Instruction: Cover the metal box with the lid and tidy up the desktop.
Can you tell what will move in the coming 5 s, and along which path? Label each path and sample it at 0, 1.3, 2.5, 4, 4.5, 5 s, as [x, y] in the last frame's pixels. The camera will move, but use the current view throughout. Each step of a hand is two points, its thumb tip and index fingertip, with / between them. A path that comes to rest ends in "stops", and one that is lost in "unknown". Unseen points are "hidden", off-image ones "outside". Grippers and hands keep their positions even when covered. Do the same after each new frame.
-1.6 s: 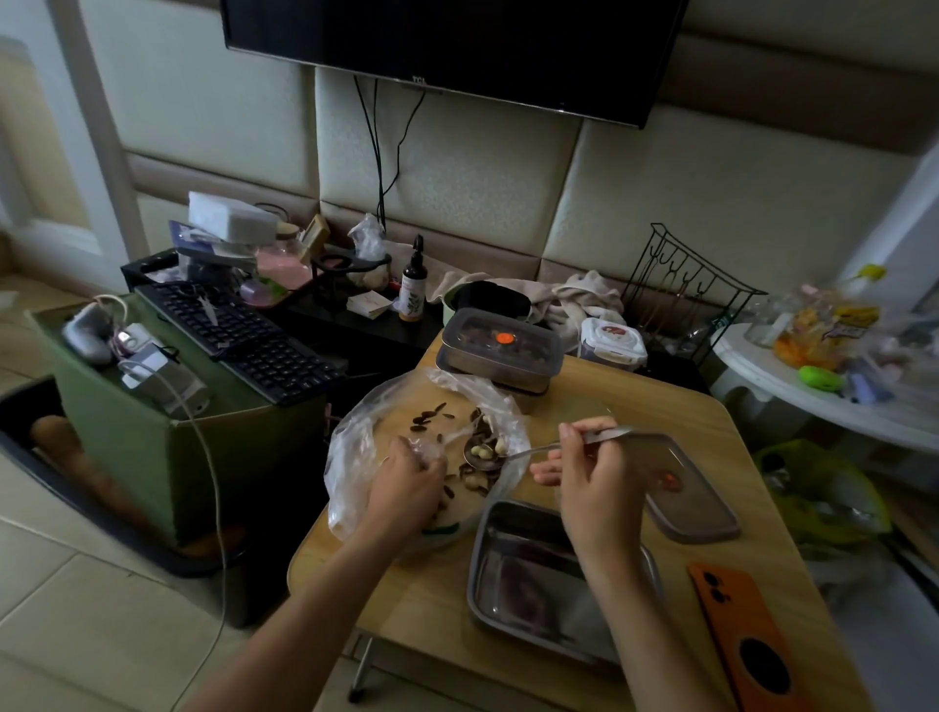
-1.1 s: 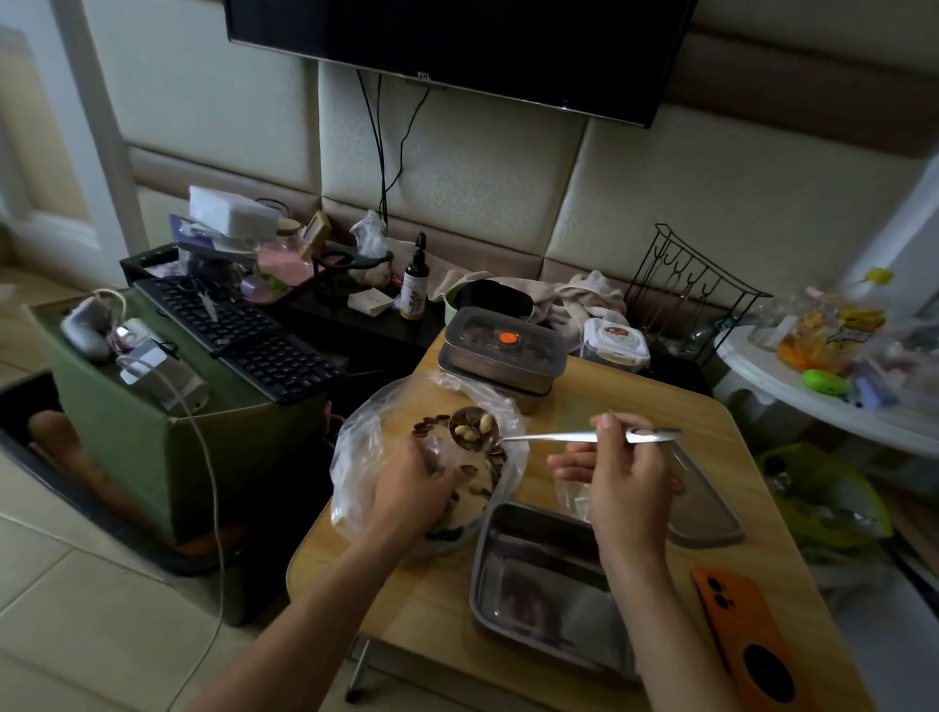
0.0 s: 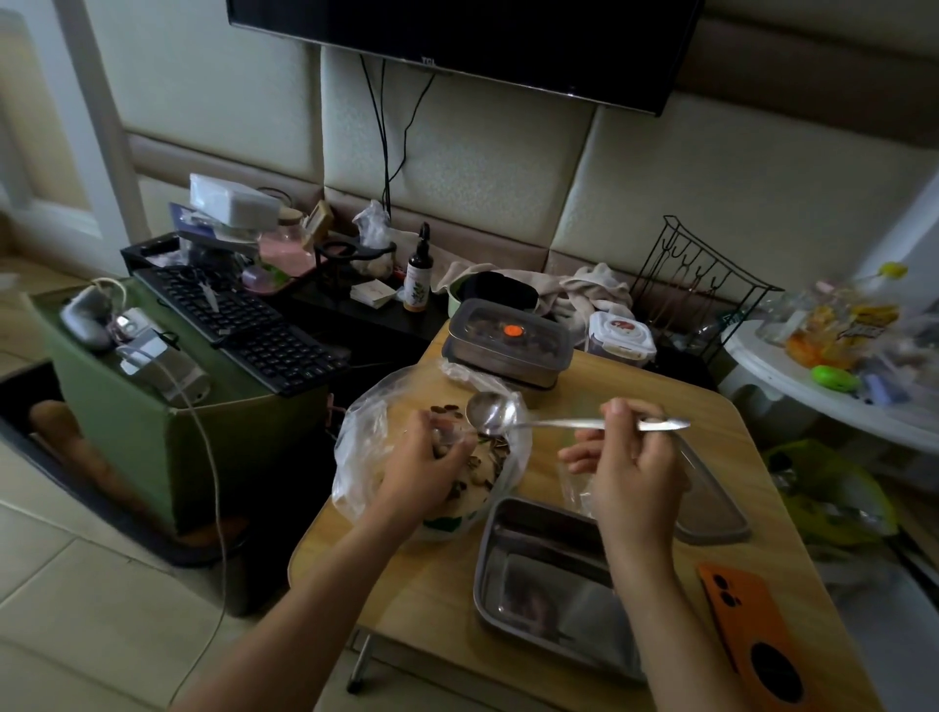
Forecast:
long metal spoon: [565, 424] hidden [523, 455] stops
small clear zip bag: [450, 440] [467, 448] [474, 450] [474, 459] [473, 461] [493, 449]
left hand: [472, 433]/[453, 425] [492, 460]/[481, 426] [476, 412]/[480, 418] [479, 424]/[484, 428] [483, 428]/[484, 432] [473, 419]/[479, 422]
right hand: [618, 405]/[595, 416] [491, 437]/[487, 449] [492, 416]/[487, 420] [493, 427]/[493, 437] [488, 431]/[488, 440] [512, 421]/[508, 430]

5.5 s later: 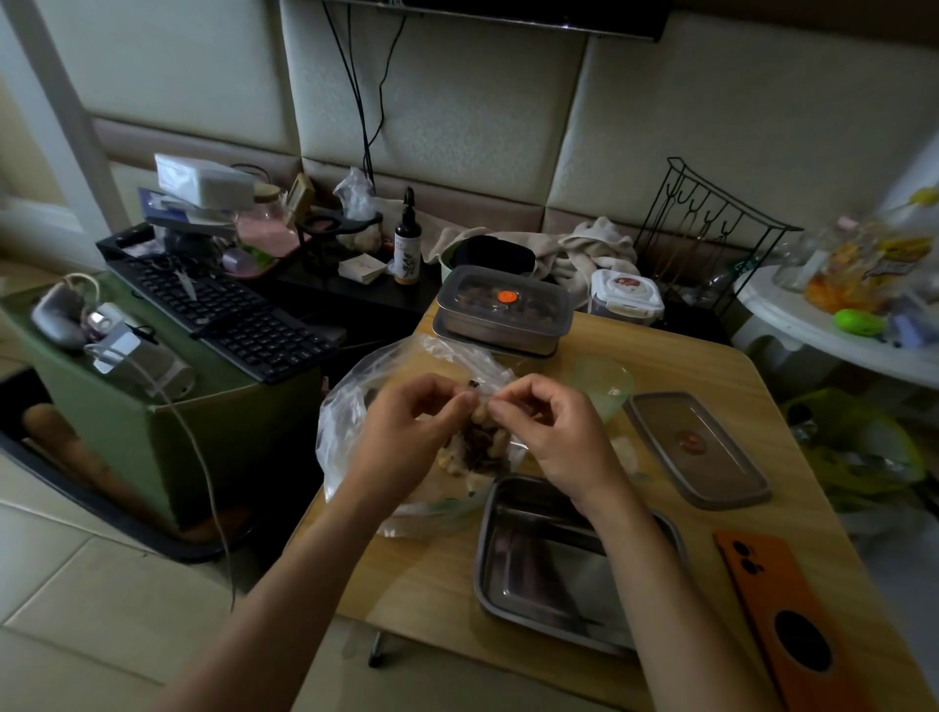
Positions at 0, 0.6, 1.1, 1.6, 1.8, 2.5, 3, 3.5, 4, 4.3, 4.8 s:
small clear zip bag: [481, 436] [480, 439] [482, 439] [474, 440] [472, 440] [465, 437] [464, 436] [471, 437] [499, 424] [538, 484] [543, 569]
left hand: [469, 395]/[470, 401] [472, 400]/[475, 400] [474, 405]/[476, 402] [463, 402]/[466, 402] [461, 406]/[465, 407] [463, 402]/[467, 405] [455, 392]/[460, 400] [464, 399]/[470, 409] [508, 440]/[495, 372] [539, 476]/[543, 438] [503, 499]/[518, 477]
right hand: [491, 404]/[493, 406] [488, 407]/[490, 408] [488, 403]/[487, 408] [484, 402]/[492, 411] [481, 404]/[487, 413] [480, 399]/[481, 409] [485, 399]/[485, 410] [484, 401]/[488, 410] [518, 399]/[522, 394] [548, 465]/[536, 458] [547, 522]/[561, 510]

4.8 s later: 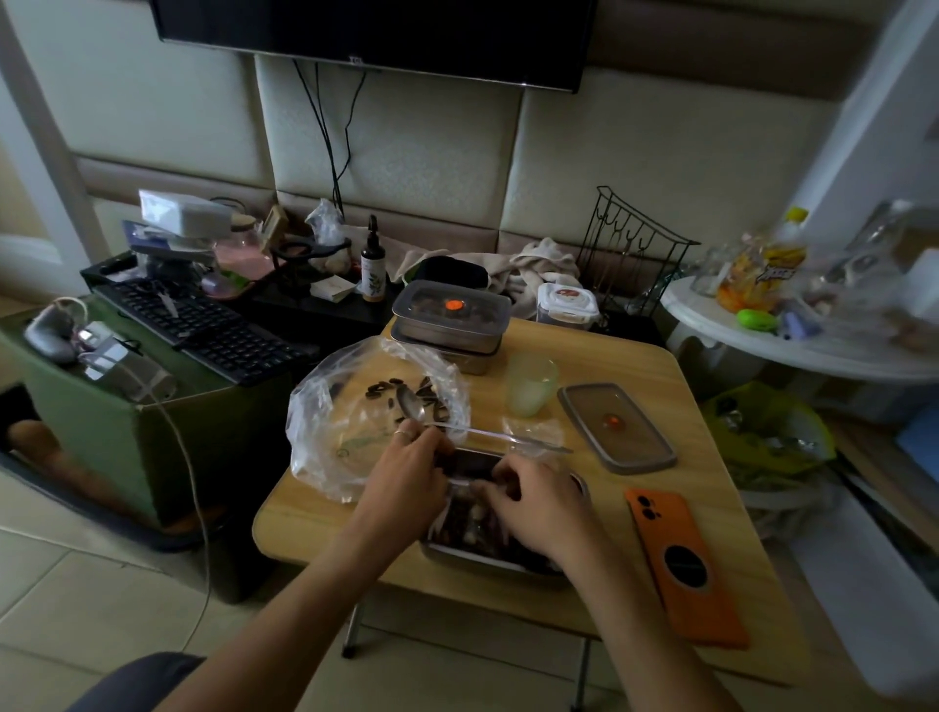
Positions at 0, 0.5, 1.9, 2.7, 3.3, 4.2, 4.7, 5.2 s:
small clear zip bag: [469, 511] [454, 496] [441, 491] stops
small clear zip bag: [534, 435] [534, 435] [481, 399] [424, 402] [405, 411] [414, 411] stops
left hand: [442, 463]/[454, 446] [439, 463]/[447, 445] [447, 404]/[457, 418] [401, 415]/[403, 417] [407, 399]/[407, 404] [400, 399]/[404, 397] [402, 395]/[409, 393] [419, 410]/[418, 408]
right hand: [476, 478]/[491, 471] [451, 500]/[468, 476] [513, 389]/[515, 382] [466, 391]/[464, 382] [410, 407]/[408, 402] [426, 400]/[423, 415] [428, 406]/[422, 419] [428, 417]/[418, 425]

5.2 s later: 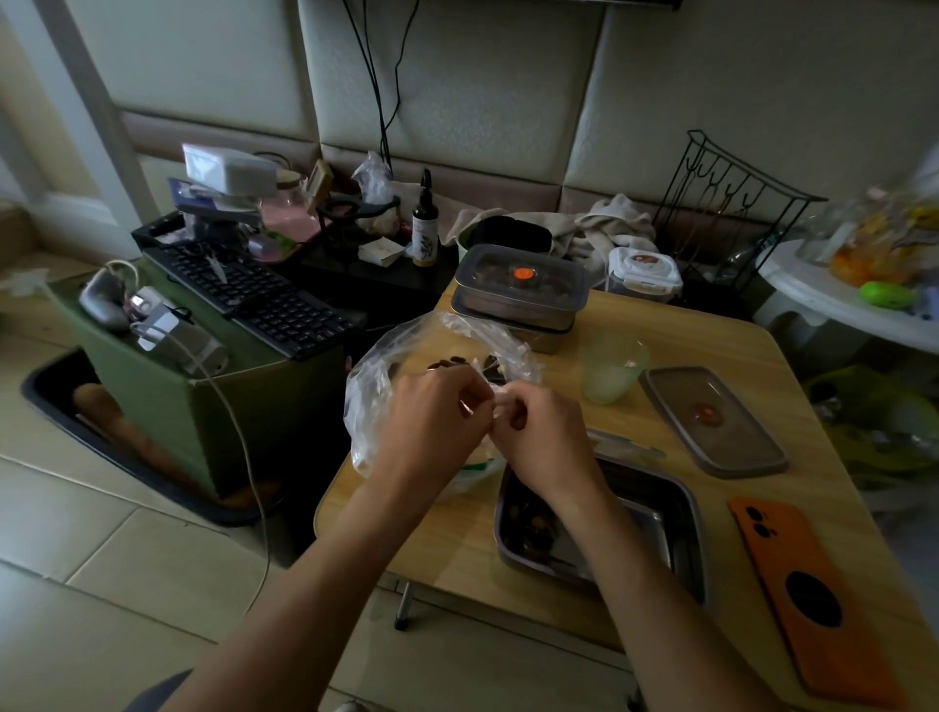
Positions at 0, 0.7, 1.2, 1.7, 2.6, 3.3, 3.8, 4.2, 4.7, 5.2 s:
long metal spoon: [548, 426] [548, 426] [548, 426] [548, 426] [521, 383] [539, 350] [555, 349] [572, 369] [599, 367] [586, 390]
large clear plastic bag with green print: [434, 389] [434, 389] [434, 389] [434, 389] [454, 406] [449, 384] [458, 373] [469, 388] [474, 389] [488, 394]
small clear zip bag: [494, 401] [491, 403] [468, 415] [452, 402] [393, 395] [392, 399] [399, 389] [404, 386] [389, 368] [417, 364]
left hand: [495, 400]/[494, 398] [499, 455]/[496, 361] [496, 431]/[484, 399] [484, 417]/[456, 401] [420, 390]/[399, 391] [411, 395]/[400, 412] [407, 383]/[396, 401] [412, 380]/[401, 396] [404, 354]/[398, 377] [428, 354]/[439, 379]
right hand: [503, 407]/[492, 417] [505, 388]/[498, 384] [474, 396]/[466, 402] [598, 377]/[593, 391] [533, 372]/[525, 367] [549, 318]/[515, 321] [572, 314]/[528, 314] [620, 319]/[554, 345] [653, 314]/[586, 370] [627, 332]/[591, 373]

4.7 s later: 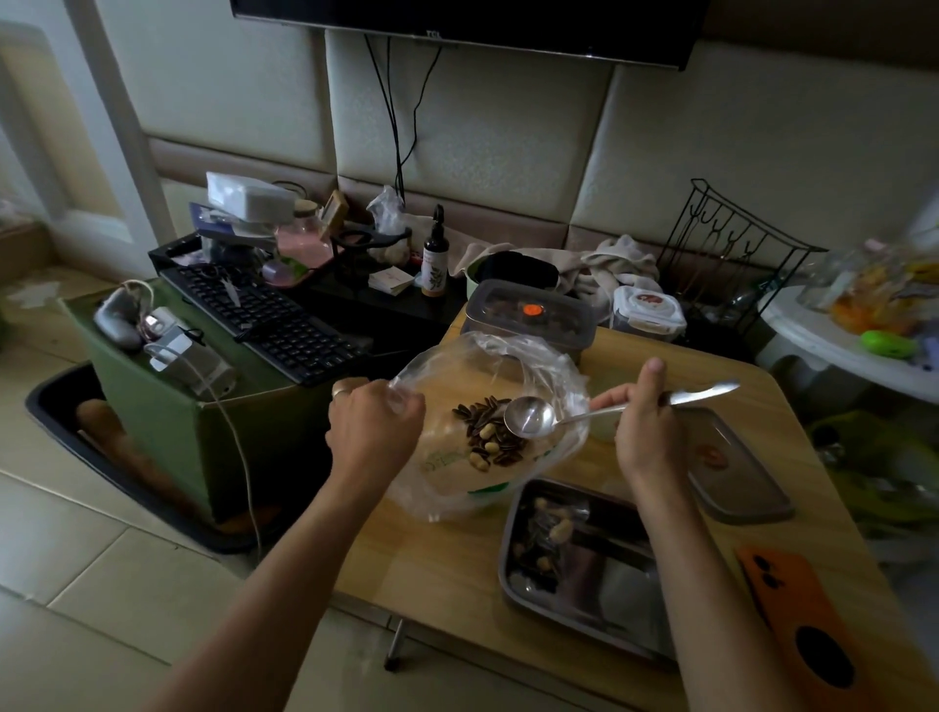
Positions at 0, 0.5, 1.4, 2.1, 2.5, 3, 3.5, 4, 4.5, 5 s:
long metal spoon: [609, 410] [595, 431] [567, 416] [582, 419] [577, 418] [587, 414] [590, 413] [585, 403] [523, 395] [533, 392]
large clear plastic bag with green print: [484, 426] [499, 430] [519, 417] [478, 419] [450, 404] stops
small clear zip bag: [399, 399] [426, 397] [468, 367] [422, 382] [467, 424] [470, 421] [478, 427] [476, 424] [476, 419] [475, 408]
left hand: [414, 386]/[407, 409] [438, 387]/[447, 413] [477, 352]/[496, 348] [435, 373]/[427, 366] [496, 448]/[466, 402] [477, 434]/[465, 399] [502, 452]/[478, 403] [501, 445]/[477, 400] [502, 422]/[472, 399] [502, 407]/[470, 388]
right hand: [661, 358]/[594, 409] [635, 374]/[599, 412] [589, 363]/[566, 402] [606, 384]/[565, 421] [606, 379]/[569, 419] [616, 375]/[575, 414] [619, 367]/[576, 416] [621, 353]/[574, 405] [530, 360]/[524, 387] [531, 359]/[533, 392]

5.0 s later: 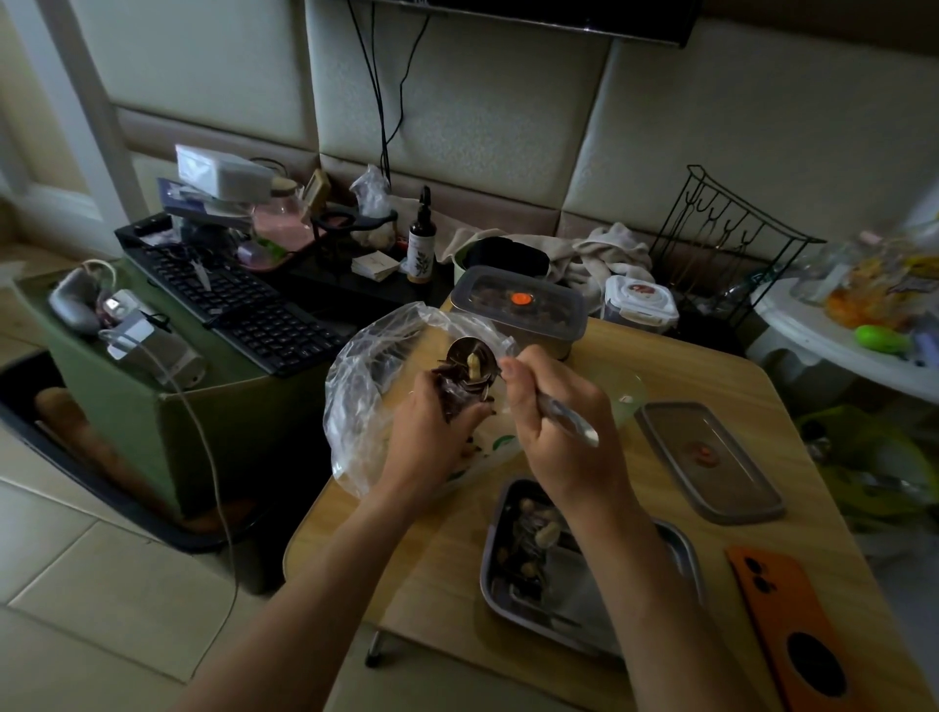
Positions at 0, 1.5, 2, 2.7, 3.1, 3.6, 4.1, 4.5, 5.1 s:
long metal spoon: [519, 389] [513, 381] [569, 374] [552, 405] [553, 408] [547, 396] [522, 392] [583, 381] [556, 402]
large clear plastic bag with green print: [417, 399] [417, 399] [417, 399] [426, 415] [424, 396] [449, 427] [447, 428] [477, 436] [440, 430]
small clear zip bag: [458, 402] [446, 415] [445, 406] [389, 419] [426, 411] [426, 399] [425, 398] [487, 397] [429, 401]
left hand: [486, 402]/[453, 381] [486, 403]/[442, 387] [459, 381]/[444, 372] [378, 352]/[364, 371] [439, 391]/[422, 400] [416, 359]/[397, 377] [418, 354]/[412, 387] [524, 373]/[514, 387] [448, 394]/[410, 375]
right hand: [518, 353]/[519, 388] [531, 367]/[513, 379] [592, 346]/[571, 368] [575, 347]/[557, 395] [562, 357]/[551, 403] [556, 356]/[548, 398] [527, 342]/[529, 377] [568, 359]/[544, 390] [571, 365]/[551, 393]

